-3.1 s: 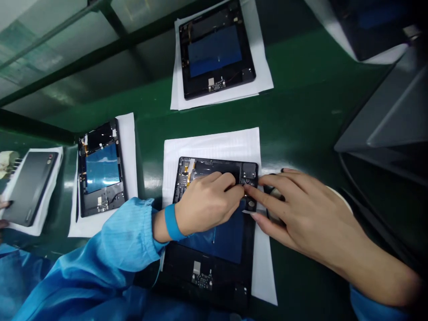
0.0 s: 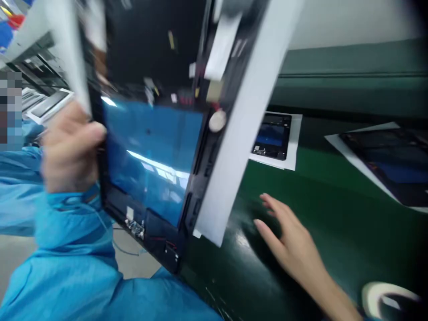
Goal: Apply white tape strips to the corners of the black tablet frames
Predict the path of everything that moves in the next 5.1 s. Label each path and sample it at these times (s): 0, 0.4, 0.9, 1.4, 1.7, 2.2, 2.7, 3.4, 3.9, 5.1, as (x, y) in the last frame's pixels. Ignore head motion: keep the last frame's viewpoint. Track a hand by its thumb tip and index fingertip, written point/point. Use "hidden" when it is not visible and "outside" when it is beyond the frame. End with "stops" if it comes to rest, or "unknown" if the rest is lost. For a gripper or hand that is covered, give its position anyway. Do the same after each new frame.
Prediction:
black tablet frame on white sheet: (157, 134) (191, 186) (180, 181) (176, 171) stops
black tablet frame on white sheet: (271, 136) (271, 136) (259, 128) (249, 128) (249, 121) (337, 176) (342, 261) (315, 267) stops
white tape strip: (223, 46) (219, 166) hidden hidden hidden hidden hidden hidden hidden hidden
white tape strip: hidden hidden hidden hidden hidden outside outside outside outside (360, 259)
left hand: (137, 137)/(140, 115) (176, 169)/(174, 165) (173, 177)/(170, 165) (234, 110)/(231, 115) (241, 113)/(237, 119) (306, 182)/(312, 177) (308, 267)/(300, 242) (257, 245)/(255, 224) (261, 256)/(272, 245) (358, 239)/(349, 245)
right hand: (258, 221)/(261, 195) (203, 196)/(217, 180) (245, 161)/(249, 151) (255, 147)/(263, 141) (249, 140)/(256, 135) (392, 214)/(389, 183) outside/(395, 284) outside outside (374, 261)/(364, 242)

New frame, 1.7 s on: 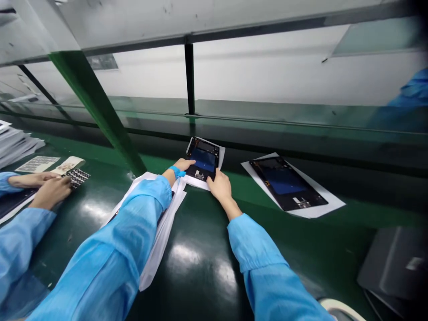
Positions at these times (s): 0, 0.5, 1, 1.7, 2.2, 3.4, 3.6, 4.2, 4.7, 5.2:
black tablet frame on white sheet: (203, 160) (257, 211) (271, 288) (265, 300) stops
white tape strip: hidden outside outside outside (393, 316) (294, 279) (292, 281) (296, 264) (292, 260) (291, 259)
left hand: (197, 154)/(195, 157) (239, 219)/(244, 212) (246, 307)/(244, 277) (215, 288)/(214, 262) (222, 300)/(230, 283) (288, 260)/(286, 267) (291, 258)/(286, 265) (287, 259)/(283, 265) stops
right hand: (207, 175)/(212, 170) (293, 237)/(289, 212) outside/(308, 301) outside outside/(395, 318) (302, 279)/(294, 261) (298, 280)/(293, 262) (302, 269)/(298, 254) (299, 267)/(297, 256) (297, 266)/(295, 257)

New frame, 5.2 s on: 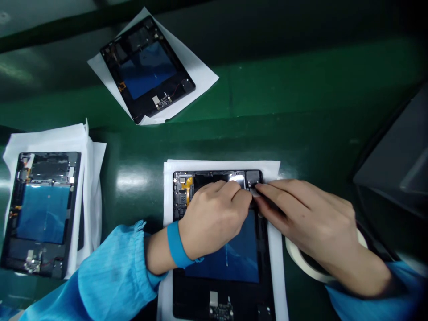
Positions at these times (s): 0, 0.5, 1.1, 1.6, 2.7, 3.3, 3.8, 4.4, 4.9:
black tablet frame on white sheet: (222, 250) (222, 250) (222, 250) (222, 250) (222, 250) (222, 250) outside (28, 226) (28, 226)
black tablet frame on white sheet: (147, 70) (147, 70) (147, 70) (147, 70) (147, 70) (147, 70) (147, 70) (84, 113) (215, 248)
white tape strip: hidden hidden outside (293, 248) (187, 183) (185, 188) outside hidden hidden
left hand: (246, 200)/(242, 204) (246, 196)/(243, 200) (221, 268)/(213, 240) (184, 217)/(181, 197) (185, 211)/(180, 184) (166, 195)/(170, 197) outside outside (176, 275)/(183, 221)
right hand: (260, 198)/(259, 190) (261, 201)/(258, 202) unknown

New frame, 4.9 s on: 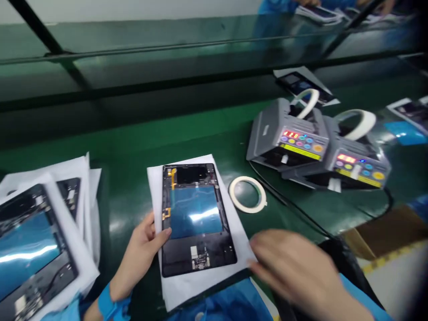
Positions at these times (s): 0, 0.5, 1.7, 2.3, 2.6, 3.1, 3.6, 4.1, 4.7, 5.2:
white tape strip: (284, 160) (284, 161) (222, 189) (217, 195) (217, 197) (218, 177) stops
left hand: (174, 226)/(172, 206) (170, 225)/(163, 213) (216, 182)/(215, 186) (213, 178)/(211, 185) (212, 180)/(210, 186) (212, 179)/(210, 185) stops
right hand: (261, 247)/(256, 241) (286, 170)/(289, 162) (223, 186)/(215, 180) (221, 192)/(215, 179) (221, 193)/(215, 181) (220, 177)/(218, 171) (219, 178)/(218, 173) (218, 177)/(217, 177) (223, 184)/(217, 177) (226, 185)/(219, 183)

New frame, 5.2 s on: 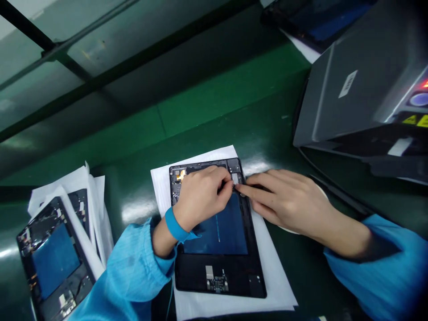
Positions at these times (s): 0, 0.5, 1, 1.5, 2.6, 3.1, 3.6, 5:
white tape strip: hidden hidden outside outside (359, 250) (163, 250) (170, 176) (172, 182)
left hand: (228, 182)/(226, 186) (228, 181)/(227, 186) (229, 178)/(225, 181) (228, 174)/(223, 179) (222, 205)/(218, 197) (178, 236)/(182, 238) (192, 208)/(183, 185) (174, 196)/(166, 181)
right hand: (251, 193)/(239, 189) (252, 190)/(240, 183) (295, 199)/(279, 186) unknown

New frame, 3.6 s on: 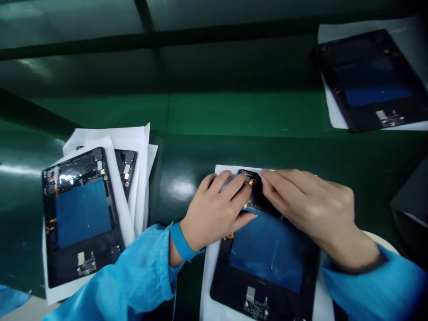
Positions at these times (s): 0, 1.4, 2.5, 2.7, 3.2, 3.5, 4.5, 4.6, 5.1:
black tablet frame on white sheet: (269, 250) (269, 250) (81, 214) (76, 212) stops
black tablet frame on white sheet: (374, 80) (374, 80) (374, 80) (374, 80) (279, 85) (274, 86) (264, 273) (265, 276) (276, 288)
white tape strip: (259, 174) (252, 181) hidden hidden hidden hidden hidden hidden hidden
left hand: (257, 216)/(250, 186) (239, 195)/(232, 174) (6, 190)/(3, 175) outside (223, 284)/(220, 278) (226, 286)/(221, 278) outside/(225, 280) outside/(231, 296) (229, 294)/(231, 264)
right hand: (268, 181)/(267, 177) (259, 194)/(253, 180) unknown

